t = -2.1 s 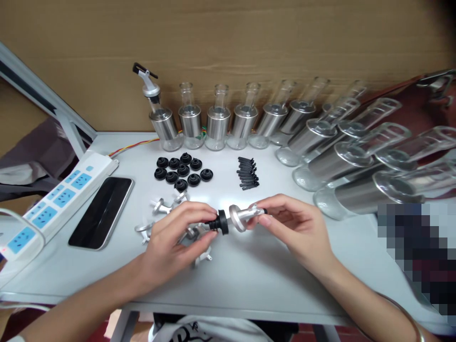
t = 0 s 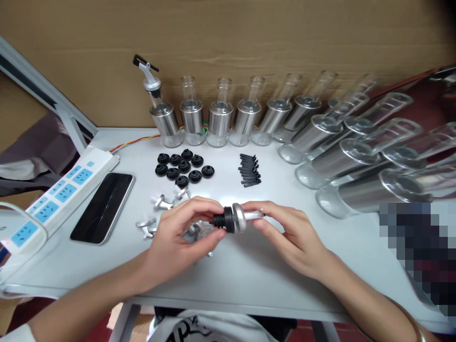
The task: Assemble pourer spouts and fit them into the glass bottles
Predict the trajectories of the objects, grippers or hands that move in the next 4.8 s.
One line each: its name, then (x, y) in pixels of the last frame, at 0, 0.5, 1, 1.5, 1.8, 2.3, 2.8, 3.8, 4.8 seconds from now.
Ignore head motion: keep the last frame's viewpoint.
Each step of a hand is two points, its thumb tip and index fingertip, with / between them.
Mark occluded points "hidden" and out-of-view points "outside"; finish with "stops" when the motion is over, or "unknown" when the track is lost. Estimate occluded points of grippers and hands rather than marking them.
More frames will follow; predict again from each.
silver pourer spout: (244, 218) (245, 224) (242, 222) (239, 231) (242, 234) (242, 233) (235, 234) (225, 222) (230, 217)
black ribbed stopper: (226, 219) (229, 224) (226, 221) (226, 227) (228, 229) (231, 233) (224, 231) (211, 222) (232, 229)
left hand: (223, 230)/(224, 214) (217, 225)/(231, 227) (225, 230)/(230, 219) (226, 227)/(228, 221) (227, 235)/(234, 225) (225, 240)/(236, 235) (228, 236)/(228, 229) (212, 224)/(215, 219) (229, 239)/(223, 219)
right hand: (253, 220)/(239, 213) (252, 231)/(249, 242) (252, 227)/(246, 239) (247, 229)/(237, 230) (253, 243)/(247, 245) (247, 237)/(263, 259) (241, 240)/(247, 246) (231, 222)/(245, 248) (234, 231)/(221, 218)

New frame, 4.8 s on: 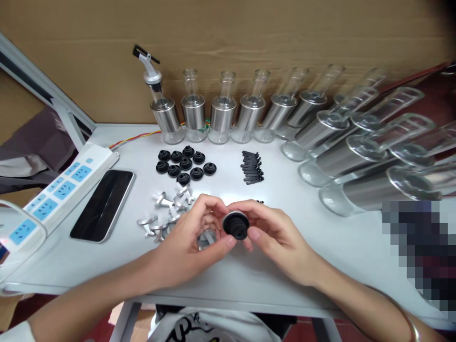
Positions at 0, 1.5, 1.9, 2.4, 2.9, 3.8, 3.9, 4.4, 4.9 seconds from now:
silver pourer spout: (234, 215) (236, 256) (234, 250) (238, 210) (233, 210) (230, 219) (231, 219) (237, 229) (241, 234)
black ribbed stopper: (237, 227) (232, 245) (232, 241) (239, 228) (232, 227) (222, 232) (223, 231) (225, 237) (231, 241)
black spout lever: (255, 181) (255, 181) (255, 181) (255, 181) (255, 181) (258, 183) (260, 184) (255, 216) (257, 223)
left hand: (234, 238)/(227, 217) (222, 261)/(249, 244) (221, 256)/(251, 238) (234, 241)/(240, 213) (230, 231)/(241, 218) (230, 233)/(240, 227) (233, 235)/(238, 221) (228, 245)/(237, 199) (234, 247)/(254, 202)
right hand: (239, 229)/(225, 216) (242, 258)/(237, 247) (241, 251)/(234, 243) (240, 240)/(247, 223) (248, 226)/(242, 216) (270, 179)/(268, 183) (272, 179)/(270, 183) (252, 203)/(252, 204) (252, 210)/(248, 215)

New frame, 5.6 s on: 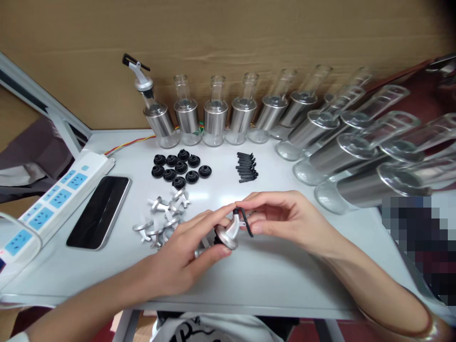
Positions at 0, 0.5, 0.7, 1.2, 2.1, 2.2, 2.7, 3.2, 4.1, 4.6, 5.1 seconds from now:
silver pourer spout: (230, 233) (230, 230) (229, 230) (229, 231) (228, 227) (229, 233) (252, 213) (265, 217) (326, 173) hidden (267, 138)
black ribbed stopper: (219, 241) (220, 239) (219, 239) (220, 241) (220, 238) (224, 247) (250, 228) (262, 231) (297, 190) (287, 156) (250, 165)
black spout lever: (245, 219) (244, 217) (243, 217) (243, 218) (238, 213) (235, 218) (249, 190) (260, 191) (338, 158) hidden (288, 108)
glass bottle with steel sleeve: (187, 117) (187, 117) (187, 117) (187, 117) (187, 117) (187, 117) (187, 117) (186, 119) (247, 212) (230, 199) (224, 200)
left hand: (226, 247)/(240, 204) (225, 245)/(239, 203) (224, 245)/(238, 203) (228, 246)/(238, 203) (229, 247)/(222, 206) (233, 256)/(223, 214) (197, 152)/(174, 107) (179, 88)/(184, 84) (242, 178)/(253, 178) (244, 185)/(234, 153) (241, 193)/(252, 132)
right hand: (249, 234)/(239, 208) (251, 228)/(234, 205) (249, 227)/(233, 202) (249, 230)/(232, 202) (242, 228)/(231, 204) (241, 230)/(228, 207) (249, 198)/(241, 187) (261, 196)/(249, 183) (288, 193)/(296, 174) (289, 164)/(293, 131) (242, 185)/(270, 129)

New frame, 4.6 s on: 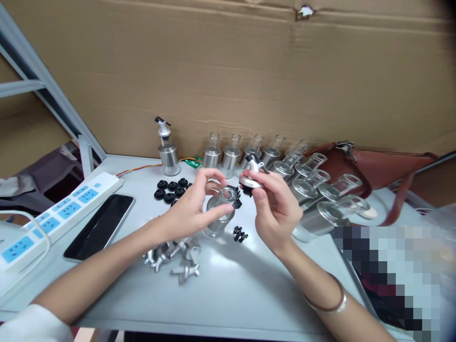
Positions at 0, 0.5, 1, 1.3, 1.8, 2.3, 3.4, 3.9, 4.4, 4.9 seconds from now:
silver pourer spout: (252, 174) (239, 180) (231, 186) (230, 188) (230, 193) (229, 192) (194, 134) stops
black ribbed stopper: (247, 188) (232, 191) (226, 198) (226, 200) hidden hidden (194, 143) stops
black spout lever: (256, 159) (247, 168) (238, 172) (237, 175) (237, 184) (235, 184) (195, 126) stops
glass bottle with steel sleeve: (219, 213) (217, 214) (216, 216) (216, 218) (216, 218) (217, 218) (193, 160) stops
left hand: (229, 205)/(224, 184) (227, 210)/(234, 174) (225, 209)/(230, 184) (225, 211)/(227, 189) (224, 213)/(228, 197) (224, 208)/(226, 195) (195, 147)/(192, 135) (194, 147)/(184, 127) (196, 223)/(202, 209) (195, 230)/(205, 223)
right hand: (254, 194)/(251, 177) (228, 206)/(240, 175) (229, 206)/(227, 182) (233, 207)/(225, 187) (236, 207)/(220, 198) (235, 209)/(221, 196) (252, 209)/(241, 199) (246, 210)/(235, 204) (221, 231)/(215, 233) (202, 259)/(197, 262)

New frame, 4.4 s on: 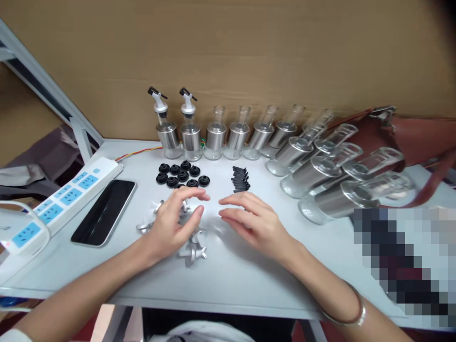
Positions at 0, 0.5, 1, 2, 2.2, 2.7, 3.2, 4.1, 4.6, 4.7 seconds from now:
silver pourer spout: (197, 235) (201, 231) (215, 207) (224, 215) (223, 213) (224, 211) stops
small black spout tip: hidden hidden hidden hidden hidden (248, 207) (251, 204) (243, 256) (253, 245) (252, 243)
left hand: (200, 208)/(206, 193) (199, 215)/(211, 208) (211, 232)/(200, 202) (216, 236)/(226, 223) (214, 229)/(226, 219) (216, 227)/(226, 217) (216, 227)/(224, 218) (216, 229)/(220, 213) stops
right hand: (228, 216)/(222, 219) (209, 244)/(203, 247) (231, 225)/(218, 224) (233, 213)/(222, 211) (240, 207)/(228, 205) (252, 208)/(246, 211) (255, 201)/(252, 207) (230, 269)/(223, 252) (257, 246)/(244, 247) (257, 246)/(241, 245)

